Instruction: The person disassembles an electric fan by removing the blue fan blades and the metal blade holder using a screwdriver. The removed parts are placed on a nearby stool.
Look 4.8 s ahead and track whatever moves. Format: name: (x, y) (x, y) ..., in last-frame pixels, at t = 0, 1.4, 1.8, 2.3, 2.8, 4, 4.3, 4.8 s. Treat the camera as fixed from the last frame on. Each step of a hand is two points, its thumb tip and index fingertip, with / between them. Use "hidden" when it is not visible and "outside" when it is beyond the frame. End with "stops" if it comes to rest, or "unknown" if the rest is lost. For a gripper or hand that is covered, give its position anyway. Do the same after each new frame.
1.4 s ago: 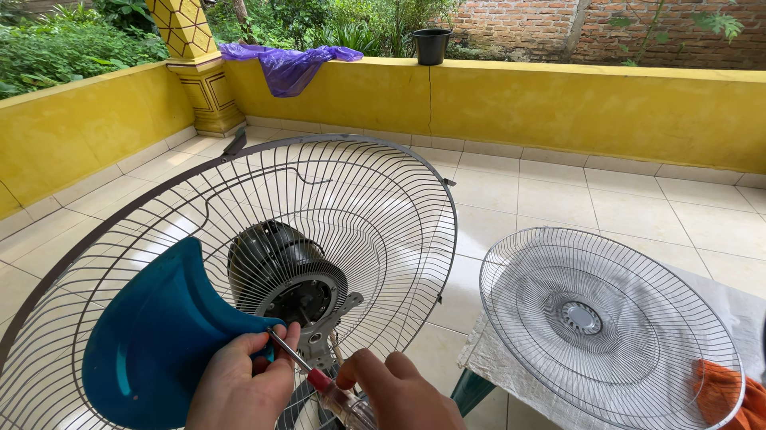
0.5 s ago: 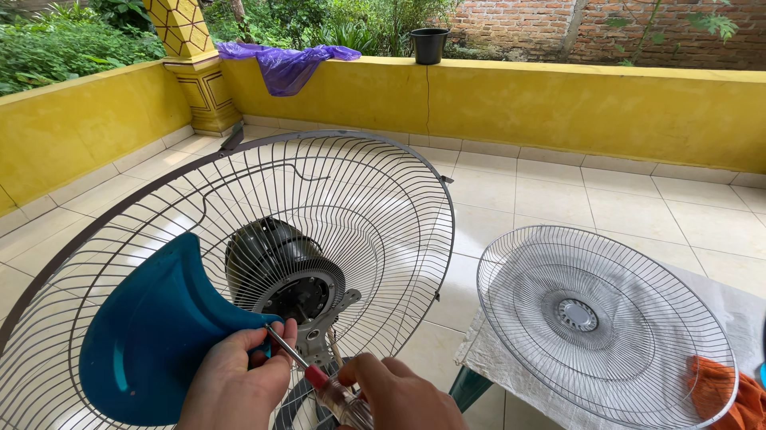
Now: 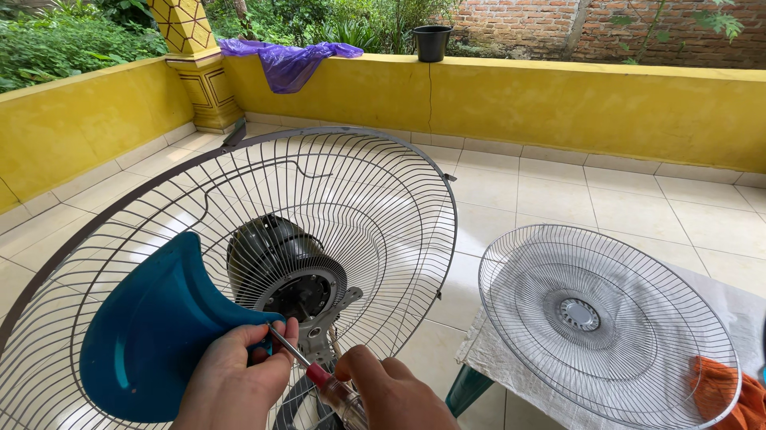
blue fan blade: (159, 333) (173, 316) (178, 311) (188, 308) (183, 308) (164, 318) (156, 320) (154, 322)
left hand: (254, 327)/(264, 334) (262, 356)/(254, 353) (260, 354)/(256, 352) (260, 366)/(262, 361) (254, 380)/(244, 360) (260, 336)/(265, 334) stops
right hand: (322, 406)/(344, 373) (354, 387)/(341, 387) (331, 416)/(335, 372) (339, 429)/(353, 385) outside/(345, 377) (337, 421)/(343, 376) outside/(350, 385) outside/(351, 367)

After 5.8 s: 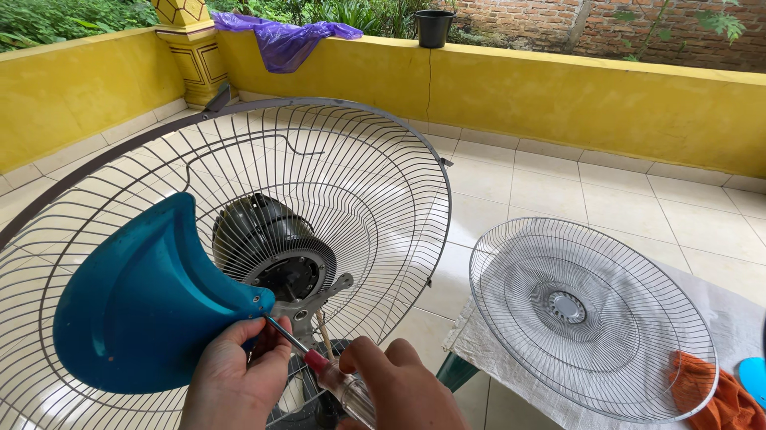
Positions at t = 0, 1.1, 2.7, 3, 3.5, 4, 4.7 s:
blue fan blade: (145, 305) (104, 306) (117, 299) (130, 296) (127, 290) (138, 288) (155, 287)
screwdriver with clear and red handle: (317, 361) (305, 374) (313, 368) (310, 376) (318, 368) (318, 368) (323, 371)
left hand: (254, 319)/(258, 315) (281, 368)/(284, 338) (268, 366)/(287, 328) (258, 381)/(285, 343) (266, 359)/(280, 343) (271, 365)/(283, 332) (284, 364)/(286, 340)
right hand: (333, 417)/(347, 369) outside/(326, 377) outside/(338, 378) (337, 396)/outside (334, 424)/(348, 380) (353, 419)/(338, 375) outside/(341, 369)

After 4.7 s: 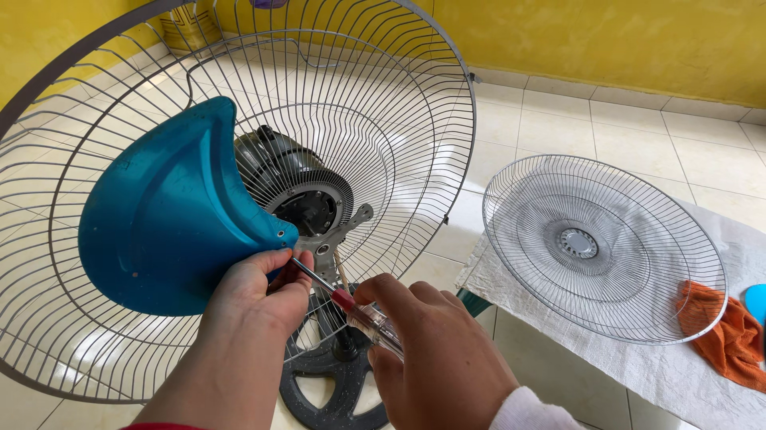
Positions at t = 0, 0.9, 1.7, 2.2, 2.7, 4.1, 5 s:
blue fan blade: (172, 216) (170, 219) (223, 204) (238, 183) (364, 246) outside hidden
screwdriver with clear and red handle: (345, 301) (355, 319) (371, 263) (369, 282) (412, 394) hidden hidden
left hand: (304, 295)/(304, 273) (260, 266)/(281, 263) (296, 265)/(298, 273) (295, 273)/(299, 279) (370, 368)/(387, 367) outside unknown
right hand: (375, 363)/(362, 300) (382, 341)/(374, 331) (339, 281)/(341, 286) (332, 291)/(334, 295) (365, 398)/(368, 397) unknown

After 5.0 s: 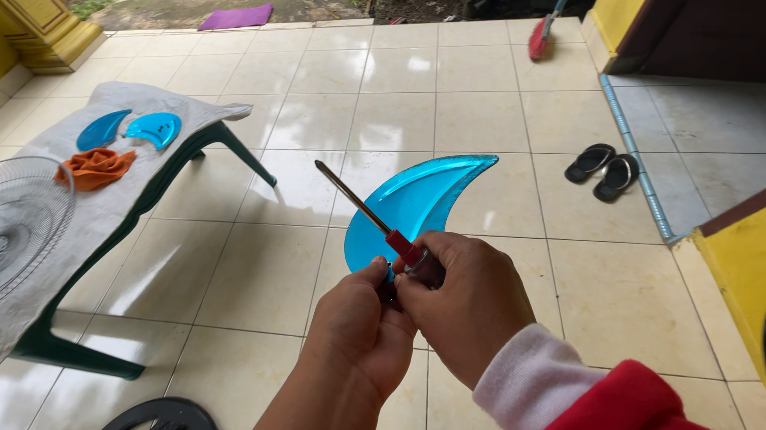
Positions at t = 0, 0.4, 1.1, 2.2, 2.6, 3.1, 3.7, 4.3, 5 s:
blue fan blade: (401, 213) (486, 211) (555, 216) (507, 209) (508, 206) (502, 199) (506, 174) (378, 150) (214, 105)
screwdriver with clear and red handle: (403, 247) (502, 229) (605, 263) (558, 276) (565, 274) (554, 257) (548, 200) (424, 162) (270, 101)
small metal screw: hidden hidden (538, 324) (538, 324) hidden hidden (505, 235) (397, 207) (268, 152)
left hand: (372, 262)/(394, 262) (443, 257)/(469, 263) (522, 249)/(533, 260) (492, 241)/(493, 249) (494, 236)/(493, 244) (486, 230)/(490, 237) (489, 214)/(498, 221) (377, 191)/(383, 201) (228, 150)/(233, 157)
right hand: (396, 277)/(408, 278) (487, 259)/(482, 237) (587, 262)/(580, 266) (544, 283)/(553, 283) (558, 281)/(567, 281) (538, 258)/(539, 267) (523, 196)/(519, 206) (395, 166)/(400, 180) (247, 112)/(257, 124)

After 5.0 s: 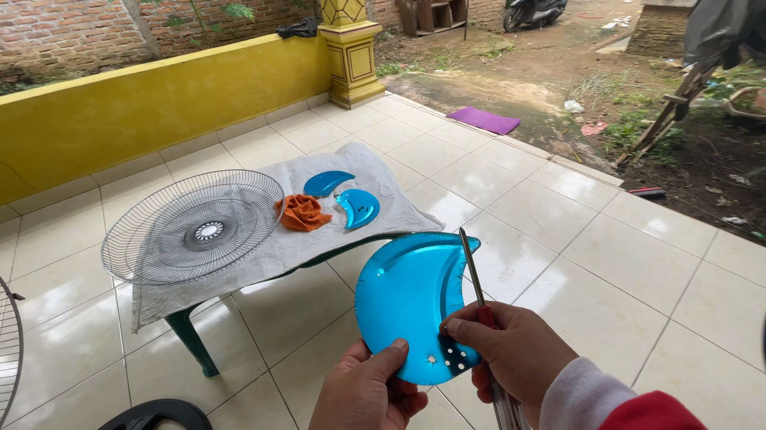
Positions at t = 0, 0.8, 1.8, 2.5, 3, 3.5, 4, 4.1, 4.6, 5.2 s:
blue fan blade: (413, 301) (360, 173) (365, 168) (368, 180) stops
screwdriver with clear and red handle: (485, 318) (394, 167) (387, 169) (385, 184) (377, 188) (378, 188) (381, 182) (381, 180) (351, 172) (282, 159)
small metal screw: (444, 327) hidden hidden hidden (370, 200) (365, 196) (364, 183) (364, 183) (364, 183) hidden
left hand: (399, 338)/(400, 338) (347, 197)/(344, 207) (351, 168)/(354, 168) (361, 180)/(361, 183) (362, 181)/(352, 183) (362, 178)/(348, 178) (355, 172)/(348, 174) (354, 170)/(350, 172) (335, 159)/(336, 169) (260, 155)/(271, 155)
right hand: (447, 318)/(451, 332) (373, 174)/(383, 185) (376, 173)/(380, 180) (378, 187)/(382, 189) (370, 193)/(371, 197) (369, 193)/(369, 197) (369, 187)/(373, 193) (370, 186)/(374, 191) (345, 177)/(344, 179) (285, 155)/(290, 164)

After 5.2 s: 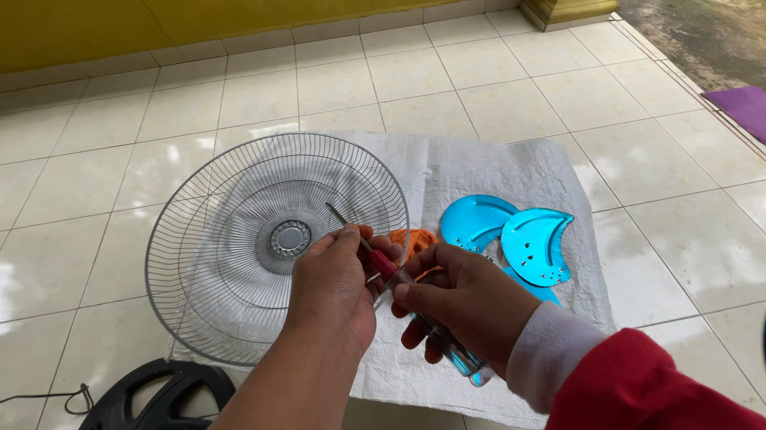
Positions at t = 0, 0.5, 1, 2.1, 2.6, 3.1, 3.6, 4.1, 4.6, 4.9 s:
screwdriver with clear and red handle: (384, 265) (274, 365) outside outside outside outside outside outside outside outside
left hand: (348, 227)/(369, 234) (219, 331)/(252, 337) outside outside outside outside outside outside outside outside
right hand: (390, 287)/(398, 282) (302, 368)/(285, 393) outside outside outside outside outside outside outside outside

